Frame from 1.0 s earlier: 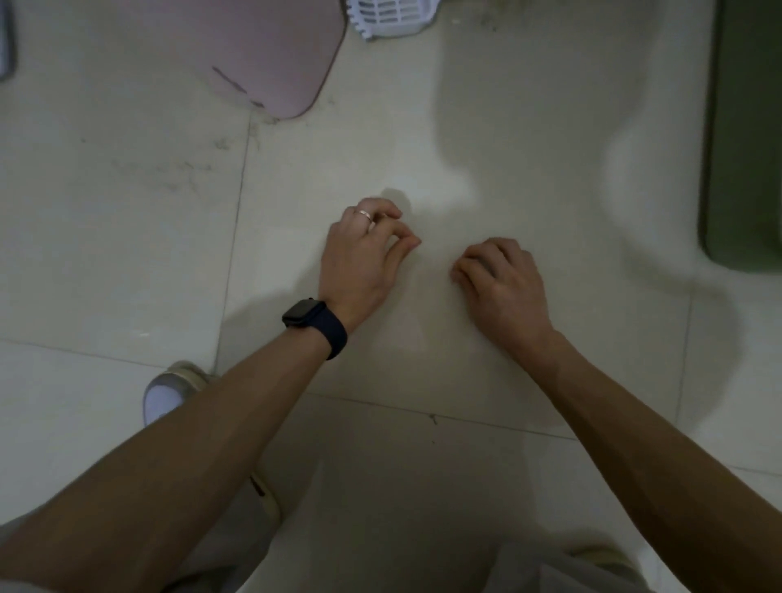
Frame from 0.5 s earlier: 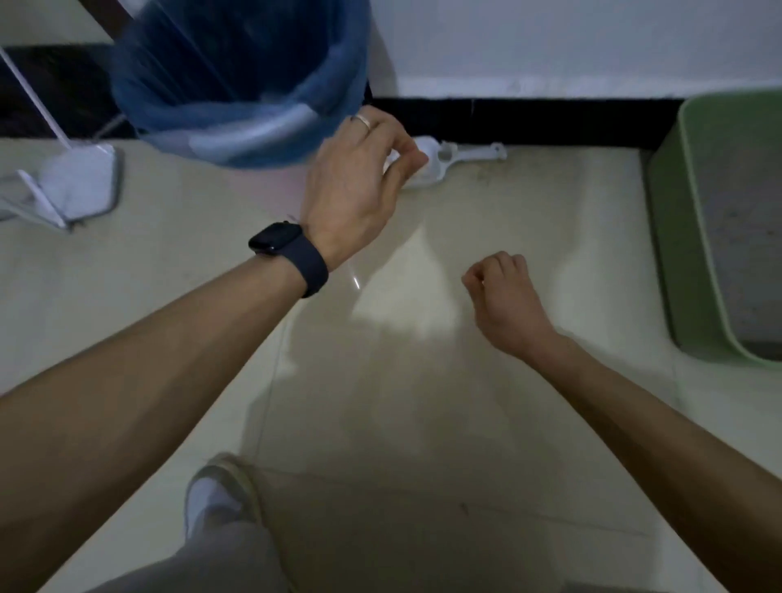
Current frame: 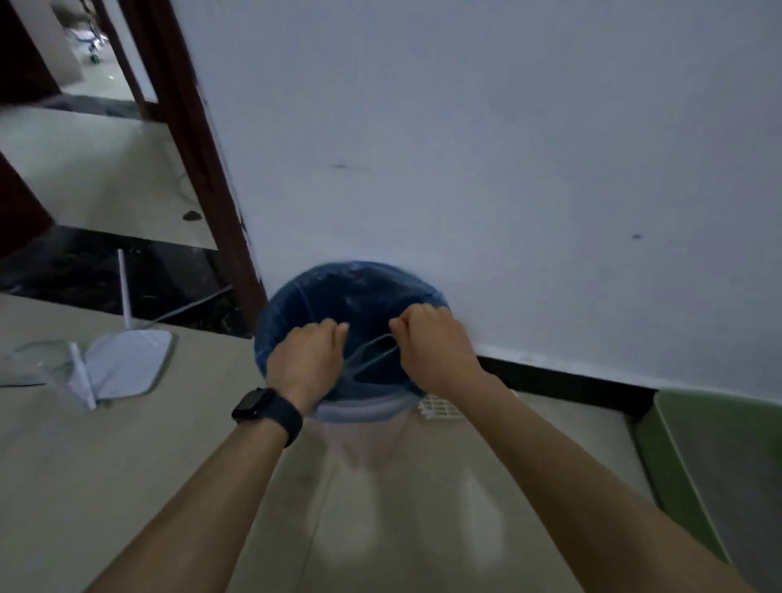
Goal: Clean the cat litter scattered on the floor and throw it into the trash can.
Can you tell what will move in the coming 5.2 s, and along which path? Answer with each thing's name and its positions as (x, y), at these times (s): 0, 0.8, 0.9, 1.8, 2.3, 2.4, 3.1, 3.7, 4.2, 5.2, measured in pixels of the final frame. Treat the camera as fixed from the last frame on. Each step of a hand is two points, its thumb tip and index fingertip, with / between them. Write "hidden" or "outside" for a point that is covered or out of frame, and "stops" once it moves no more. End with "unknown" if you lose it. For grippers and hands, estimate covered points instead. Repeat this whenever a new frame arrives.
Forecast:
left hand: (346, 322)/(331, 350) (451, 464)/(457, 446) (469, 570)/(470, 531) outside outside outside (452, 380)/(440, 386) (408, 411)/(406, 385) outside outside
right hand: (395, 316)/(407, 337) (526, 479)/(528, 455) (548, 569)/(545, 542) outside outside outside (480, 394)/(478, 403) (469, 415)/(469, 393) outside outside

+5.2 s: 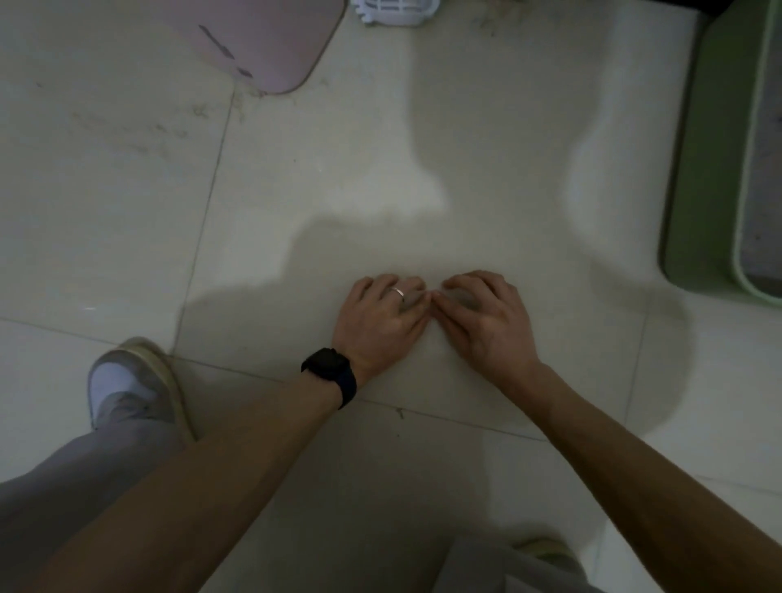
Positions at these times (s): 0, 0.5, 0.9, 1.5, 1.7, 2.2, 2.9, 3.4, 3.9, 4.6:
left hand: (424, 303)/(423, 293) (430, 293)/(413, 294) (437, 97)/(417, 102) outside outside (415, 218)/(432, 184) (435, 326)/(442, 298) (426, 345)/(413, 348) (380, 110)/(377, 123) outside
right hand: (440, 301)/(441, 291) (457, 293)/(463, 292) (493, 124)/(490, 135) outside outside (506, 275)/(504, 245) (462, 333)/(459, 301) (462, 337)/(474, 346) (449, 158)/(457, 169) outside

